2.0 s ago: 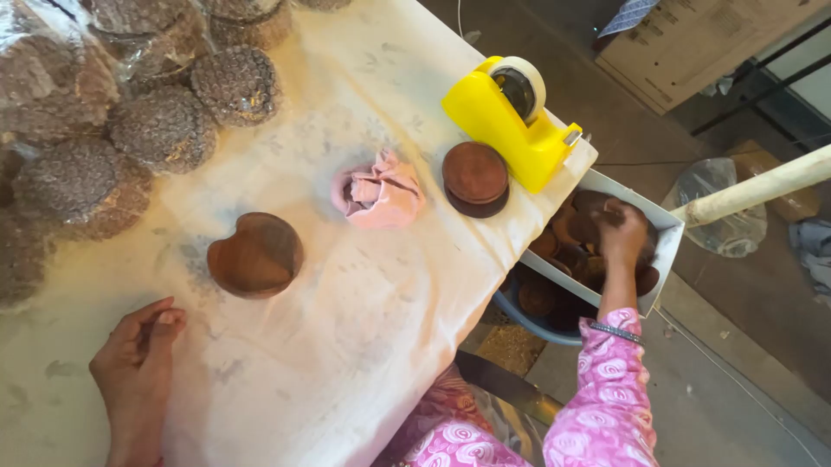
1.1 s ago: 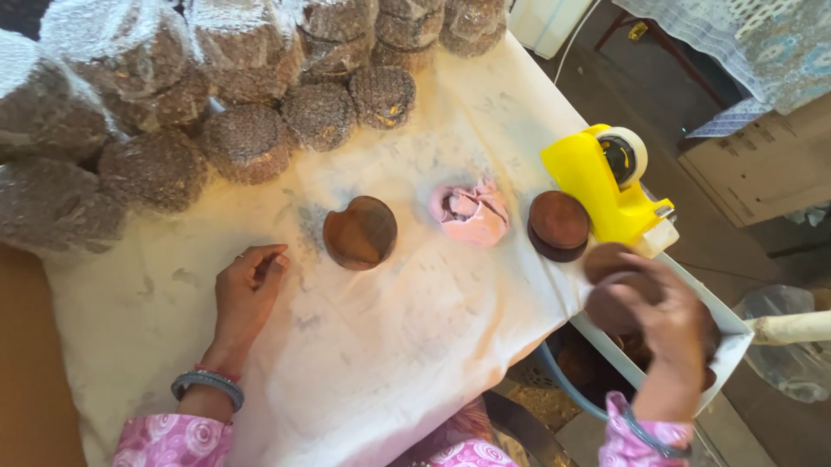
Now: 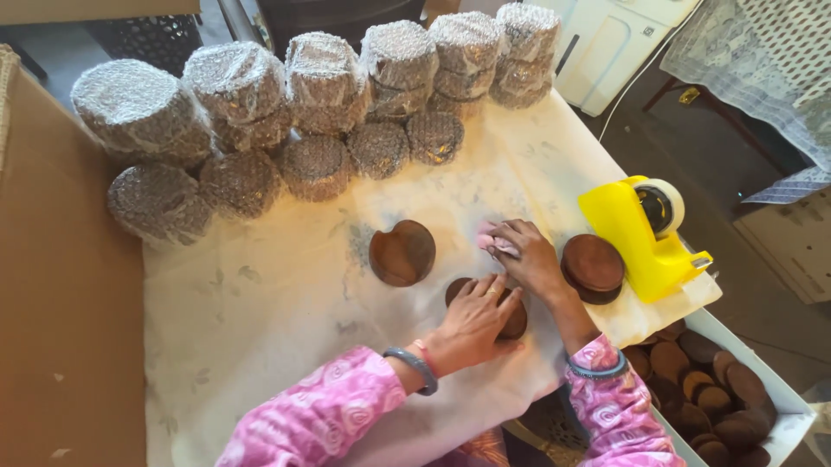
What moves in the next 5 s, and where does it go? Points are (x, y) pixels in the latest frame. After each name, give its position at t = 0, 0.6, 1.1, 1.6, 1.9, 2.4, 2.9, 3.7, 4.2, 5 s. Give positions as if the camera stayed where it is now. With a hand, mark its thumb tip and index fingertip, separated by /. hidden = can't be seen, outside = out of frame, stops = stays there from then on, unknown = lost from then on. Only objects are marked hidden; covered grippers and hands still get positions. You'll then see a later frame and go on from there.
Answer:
pink cloth: (496, 240) (505, 236) (506, 235) (680, 229) (789, 232) (801, 228) (829, 217) (366, 281) (356, 303) (319, 279)
round wooden coaster: (508, 315) (504, 318) (502, 320) (414, 309) (393, 308) (395, 312) (395, 311) (352, 315) (331, 279) (287, 264)
left hand: (522, 351)/(518, 287) (505, 354)/(524, 301) (511, 360)/(519, 304) (404, 275)/(439, 277) (379, 273)/(420, 283) (378, 278)/(418, 290) (375, 275)/(418, 286) (318, 288)/(356, 291) (298, 271)/(351, 260) (243, 254)/(312, 240)
right hand: (489, 252)/(489, 231) (496, 243)/(501, 226) (498, 241)/(500, 220) (691, 216)/(729, 170) (789, 212)/outside (799, 209)/outside (812, 196)/outside (368, 309)/(360, 277) (357, 323)/(348, 298) (319, 299)/(301, 273)

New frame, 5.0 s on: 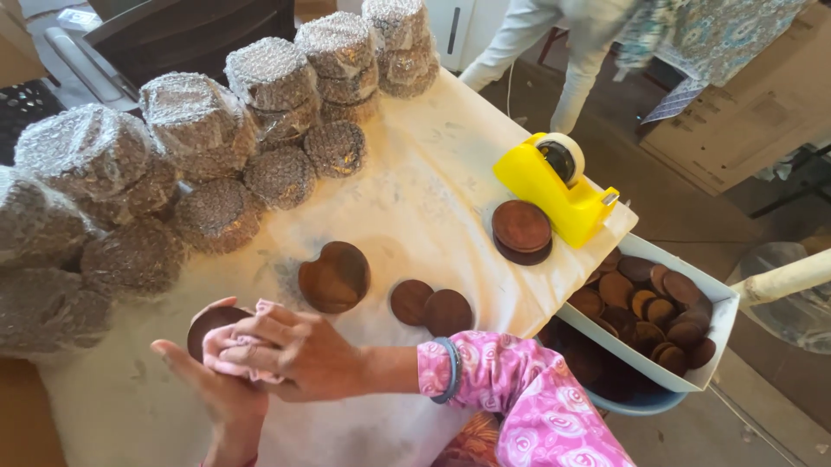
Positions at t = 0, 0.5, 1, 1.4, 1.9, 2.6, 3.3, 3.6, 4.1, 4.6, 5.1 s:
pink cloth: (239, 348) (259, 322) (258, 328) (276, 320) (252, 321) (248, 336) (249, 338) (245, 338) (264, 323) (266, 361) (298, 329)
round wooden coaster: (216, 332) (291, 334) (276, 324) (265, 308) (280, 328) hidden hidden (245, 327) (275, 322) (287, 322) (299, 321)
left hand: (158, 341)/(234, 299) (230, 331)/(289, 311) (206, 329)/(266, 296) (197, 317)/(232, 305) (206, 325)/(246, 285) (191, 339)/(235, 296) (214, 335)/(262, 292) (177, 344)/(202, 291) (209, 327)/(230, 289) (240, 336)/(210, 302) (279, 333)/(256, 296)
right hand: (248, 367)/(215, 350) (272, 359)/(245, 329) (273, 348)/(240, 329) (275, 329)/(256, 308) (271, 350)/(232, 328) (269, 380)/(231, 357) (260, 366)/(234, 333) (268, 372)/(231, 352) (268, 329)/(252, 296) (280, 365)/(260, 322) (285, 303)/(292, 323)

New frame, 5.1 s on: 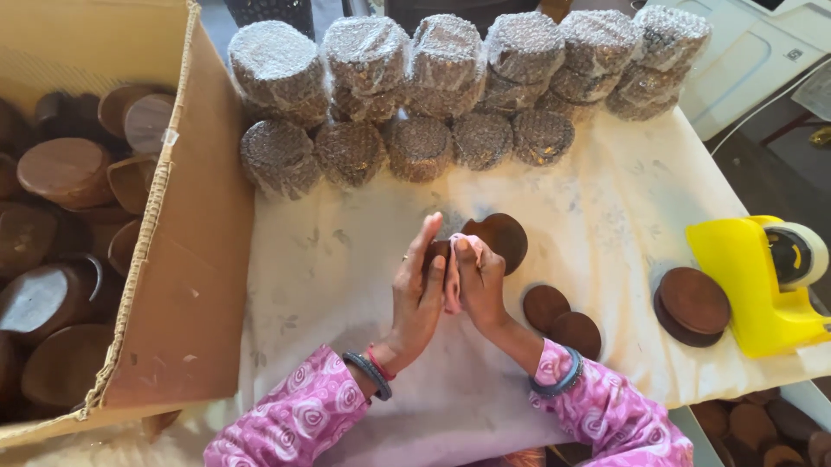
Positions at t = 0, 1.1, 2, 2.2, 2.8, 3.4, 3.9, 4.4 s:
pink cloth: (458, 266) (618, 213) (623, 216) (628, 215) (405, 232) (423, 232) (427, 234) (433, 276)
round wooden coaster: (438, 263) (495, 240) stops
round wooden coaster: (574, 336) (574, 336) (574, 346) (554, 324) hidden hidden hidden (409, 242)
left hand: (442, 261)/(434, 222) (504, 220)/(499, 213) (573, 372)/(604, 320) (552, 360)/(577, 295) (374, 219)/(421, 206) (395, 220)/(426, 206) (393, 231)/(434, 230) (388, 221)/(405, 234)
right hand: (463, 239)/(453, 259) (650, 188)/(641, 214) (664, 192)/(647, 209) (674, 191)/(658, 197) (400, 269)/(391, 244) (416, 262)/(412, 237) (419, 265)/(410, 236) (440, 250)/(436, 230)

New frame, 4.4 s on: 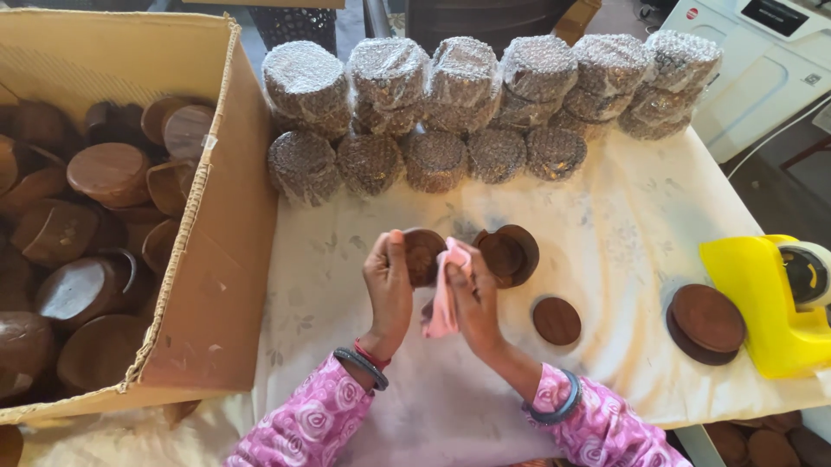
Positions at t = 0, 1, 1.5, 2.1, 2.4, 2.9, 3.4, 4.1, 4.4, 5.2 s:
pink cloth: (445, 291) (444, 275) (438, 264) (440, 260) (458, 263) (433, 288) (425, 267) (413, 287) (430, 265) (444, 283)
round wooden coaster: (422, 257) (423, 257) (428, 263) (435, 271) (438, 275) (406, 277) (414, 283) (408, 259) (415, 270) (435, 267)
left hand: (403, 236)/(419, 249) (406, 242)/(426, 238) (394, 237)/(448, 233) (401, 244)/(455, 238) (416, 250)/(454, 270) (373, 235)/(414, 232) (398, 248)/(425, 226) (384, 235)/(416, 217) (392, 239)/(430, 220) (429, 265)/(427, 226)
right hand: (452, 266)/(449, 245) (433, 278)/(444, 248) (423, 294)/(421, 263) (432, 292)/(423, 261) (445, 266)/(451, 239) (425, 295)/(425, 268) (422, 281)/(417, 246) (416, 302)/(407, 280) (426, 291)/(416, 265) (451, 280)/(441, 250)

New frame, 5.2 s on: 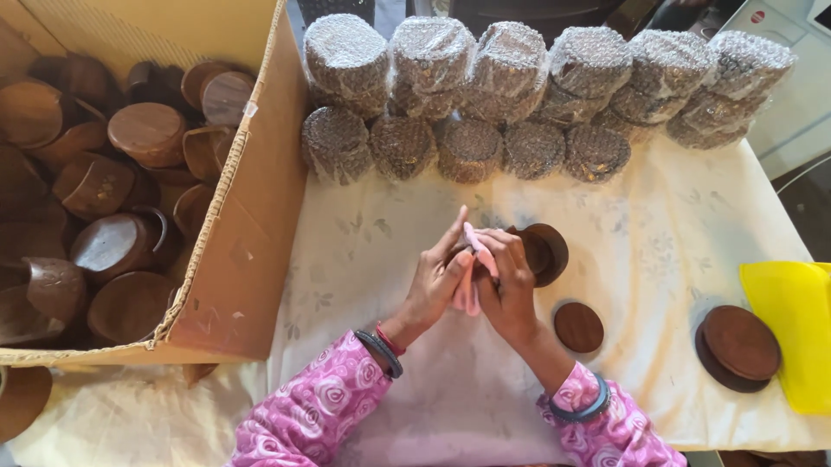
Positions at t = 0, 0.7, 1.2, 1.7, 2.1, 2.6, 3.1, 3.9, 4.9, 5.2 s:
pink cloth: (474, 270) (464, 294) (483, 283) (624, 248) (625, 252) (627, 251) (631, 246) (426, 259) (445, 256) (433, 265)
round wooden coaster: (465, 253) (454, 236) (472, 230) (505, 238) (535, 253) (528, 247) stops
round wooden coaster: (578, 327) (578, 327) (578, 327) (578, 327) (578, 327) (585, 330) (568, 317) hidden (430, 256) (418, 240)
left hand: (462, 249)/(463, 211) (429, 221)/(445, 237) (450, 225)/(452, 216) (489, 232)/(487, 227) (530, 240)/(526, 230) (584, 343)/(602, 301) (584, 349)/(592, 295) (400, 233)/(447, 230) (411, 230)/(459, 235) (398, 216)/(425, 213)
right hand: (481, 267)/(475, 236) (472, 262)/(468, 250) (494, 251)/(491, 252) (644, 225)/(644, 233) (643, 226)/(646, 228) (650, 225)/(653, 230) (654, 222)/(657, 228) (429, 278)/(426, 242) (445, 268)/(441, 238) (435, 280)/(426, 255)

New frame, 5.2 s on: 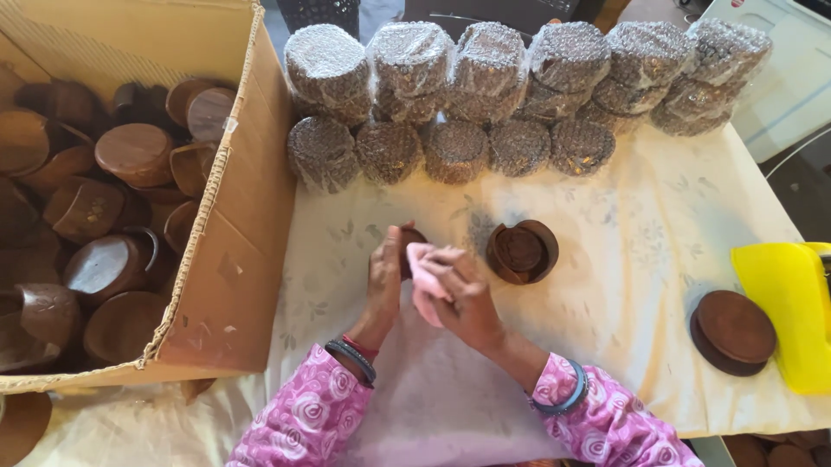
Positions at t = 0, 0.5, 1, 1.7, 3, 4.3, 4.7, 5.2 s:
pink cloth: (426, 278) (433, 297) (441, 280) (457, 277) (430, 275) (420, 304) (557, 256) (602, 259)
round wooden coaster: (410, 252) (413, 252) (409, 259) hidden hidden (420, 244) (424, 258) (537, 243)
left hand: (389, 230)/(416, 224) (390, 234)/(404, 236) (372, 229)/(415, 216) (446, 259)/(461, 294) (407, 240)/(442, 220) (398, 234)/(412, 207) (423, 239)/(432, 240) (539, 228)/(539, 218)
right hand: (429, 293)/(418, 268) (430, 277)/(429, 273) (435, 286)/(434, 262) (454, 263)/(456, 253) (422, 283)/(429, 237) (421, 305)/(414, 264) (563, 247)/(564, 235) (605, 237)/(611, 222)

